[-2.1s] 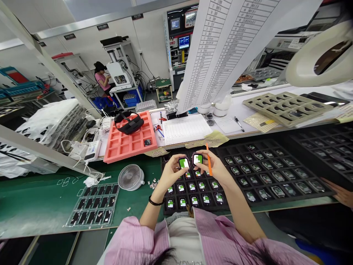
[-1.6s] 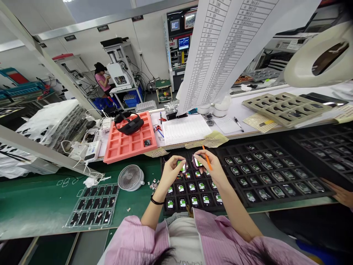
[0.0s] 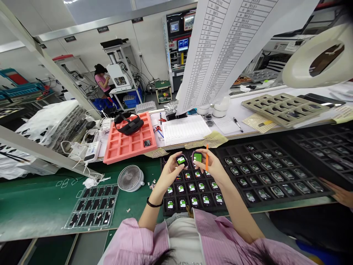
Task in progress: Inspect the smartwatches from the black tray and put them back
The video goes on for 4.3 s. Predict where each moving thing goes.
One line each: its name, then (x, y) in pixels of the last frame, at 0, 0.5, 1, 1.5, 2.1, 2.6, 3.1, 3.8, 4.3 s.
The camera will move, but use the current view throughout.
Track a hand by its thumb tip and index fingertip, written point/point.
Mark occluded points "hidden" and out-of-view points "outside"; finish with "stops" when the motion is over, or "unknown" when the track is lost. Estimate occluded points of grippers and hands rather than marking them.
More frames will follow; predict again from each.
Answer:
orange stick tool: (207, 158) (208, 159) (209, 159) (208, 160) (204, 165) (208, 169) (207, 170) (226, 172) (229, 180)
purple smartwatch: (181, 160) (181, 161) (182, 161) (181, 160) (185, 167) (186, 168) (189, 169) (185, 164) (186, 164)
purple smartwatch: (197, 158) (198, 158) (198, 159) (197, 159) (192, 163) (192, 167) (196, 167) (190, 162) (191, 163)
left hand: (185, 164)/(182, 152) (185, 164)/(182, 152) (190, 170)/(183, 152) (187, 168)/(181, 152) (189, 169)/(193, 158) (194, 172)/(197, 158) (197, 172)/(199, 159) (192, 168)/(190, 154) (192, 168)/(189, 153)
right hand: (194, 162)/(196, 152) (194, 160)/(197, 152) (196, 158)/(196, 153) (195, 160)/(196, 153) (191, 167)/(188, 155) (193, 170)/(189, 160) (192, 172)/(188, 160) (230, 162)/(206, 170) (227, 168)/(204, 170)

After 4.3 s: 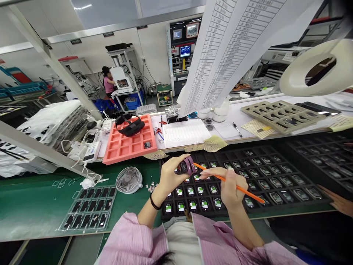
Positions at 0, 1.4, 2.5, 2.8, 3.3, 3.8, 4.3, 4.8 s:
orange stick tool: (228, 183) (205, 166) (210, 164) (211, 161) (198, 161) (196, 155) (185, 166) (179, 164)
purple smartwatch: (186, 166) (187, 167) (182, 157) (181, 158) (180, 160) (177, 160) (174, 160) (174, 160)
purple smartwatch: (191, 165) (195, 164) (197, 161) (196, 159) (192, 164) (191, 160) stops
left hand: (192, 170)/(189, 155) (193, 171)/(192, 156) (190, 165)/(183, 149) (184, 160)/(180, 146) (182, 162)/(182, 159) (180, 161)/(179, 158) (166, 173)/(167, 168) (168, 175)/(167, 167)
right hand: (227, 170)/(203, 172) (189, 169)/(205, 173) (198, 163)/(209, 169) (195, 161)/(210, 166) (191, 160)/(198, 165) (190, 153)/(195, 156) (181, 166)/(180, 167) (175, 168)/(173, 166)

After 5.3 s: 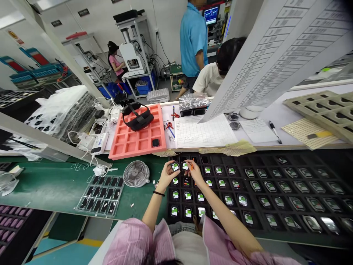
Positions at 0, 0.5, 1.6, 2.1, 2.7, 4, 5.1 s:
orange stick tool: (189, 168) (214, 176) (221, 187) (228, 195) (225, 183) (226, 180) (225, 180)
purple smartwatch: (175, 167) (190, 174) (190, 187) (181, 196) (188, 182) stops
purple smartwatch: (185, 166) (202, 176) (207, 190) (220, 194) (210, 186) stops
left hand: (179, 171)/(174, 162) (190, 172)/(191, 166) (188, 189)/(191, 174) (179, 221)/(185, 176) (195, 192)/(190, 173) (194, 189)/(190, 168) (192, 186)/(190, 169)
right hand: (186, 162)/(184, 162) (201, 177)/(200, 167) (208, 187)/(204, 176) (219, 203)/(213, 177) (207, 194)/(209, 173) (210, 189)/(210, 171) (214, 184)/(211, 172)

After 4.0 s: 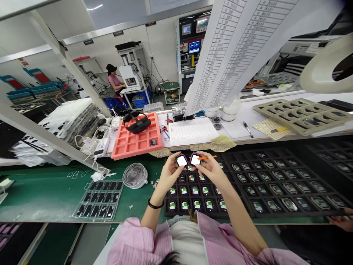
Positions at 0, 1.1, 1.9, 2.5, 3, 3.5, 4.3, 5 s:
purple smartwatch: (181, 160) (182, 162) (182, 165) (181, 167) (183, 162) (181, 164) (180, 165) (191, 170)
purple smartwatch: (195, 160) (197, 161) (197, 163) (200, 165) (197, 161) (196, 162) (197, 163) (197, 168)
left hand: (184, 165)/(181, 153) (182, 163)/(182, 154) (185, 164)/(185, 159) (185, 160)/(184, 162) (187, 167)/(184, 154) (183, 157)/(183, 157) (180, 157)/(182, 158) (192, 174)/(198, 162)

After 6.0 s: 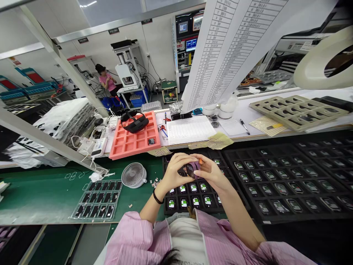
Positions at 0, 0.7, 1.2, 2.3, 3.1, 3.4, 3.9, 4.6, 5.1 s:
orange stick tool: (201, 161) (236, 173) (236, 179) (242, 174) (212, 165) (212, 165) (220, 161) (218, 151) (213, 162)
purple smartwatch: (189, 170) (189, 168) (188, 167) (187, 163) (184, 160) (186, 156) (189, 152) (202, 150) (204, 152)
purple smartwatch: (195, 169) (194, 166) (193, 165) (193, 161) (192, 160) (197, 159) (204, 155) (215, 149) (214, 151)
left hand: (198, 176)/(198, 162) (195, 174)/(195, 158) (195, 174)/(193, 157) (194, 170)/(194, 155) (197, 169)/(192, 152) (193, 164)/(184, 149) (188, 156)/(183, 146) (203, 151)/(203, 150) (188, 162)/(189, 161)
right hand: (193, 172)/(190, 157) (239, 167)/(219, 173) (228, 171)/(212, 173) (231, 166)/(219, 168) (200, 159)/(207, 166) (198, 160)/(208, 165) (201, 157)/(216, 161) (213, 147)/(217, 151) (208, 161)/(209, 163)

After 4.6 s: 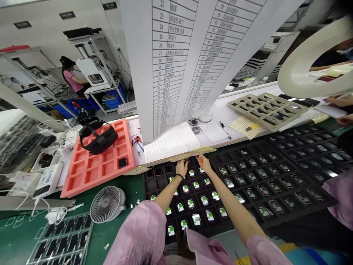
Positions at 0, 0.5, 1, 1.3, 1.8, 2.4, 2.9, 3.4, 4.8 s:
orange stick tool: (202, 161) (199, 174) (183, 175) (184, 171) (194, 184) (200, 200) (206, 207) (213, 209) (201, 207)
purple smartwatch: hidden (172, 179) (172, 179) (172, 179) (168, 188) (163, 211) (166, 216) (162, 231) (160, 214)
purple smartwatch: (191, 173) (191, 173) (181, 180) (175, 184) hidden hidden hidden hidden hidden
left hand: (187, 161)/(187, 160) (172, 178)/(173, 175) (174, 186)/(171, 177) (174, 184)/(171, 177) (172, 189)/(168, 178) (171, 206)/(167, 192) (167, 208)/(168, 193) (167, 245)/(168, 192) (162, 210)/(163, 190)
right hand: (196, 157)/(201, 161) (194, 173)/(195, 175) (181, 174)/(178, 173) (180, 170)/(178, 172) (184, 183)/(181, 178) (188, 201)/(181, 187) (191, 204)/(182, 191) (196, 203)/(184, 191) (186, 205)/(179, 192)

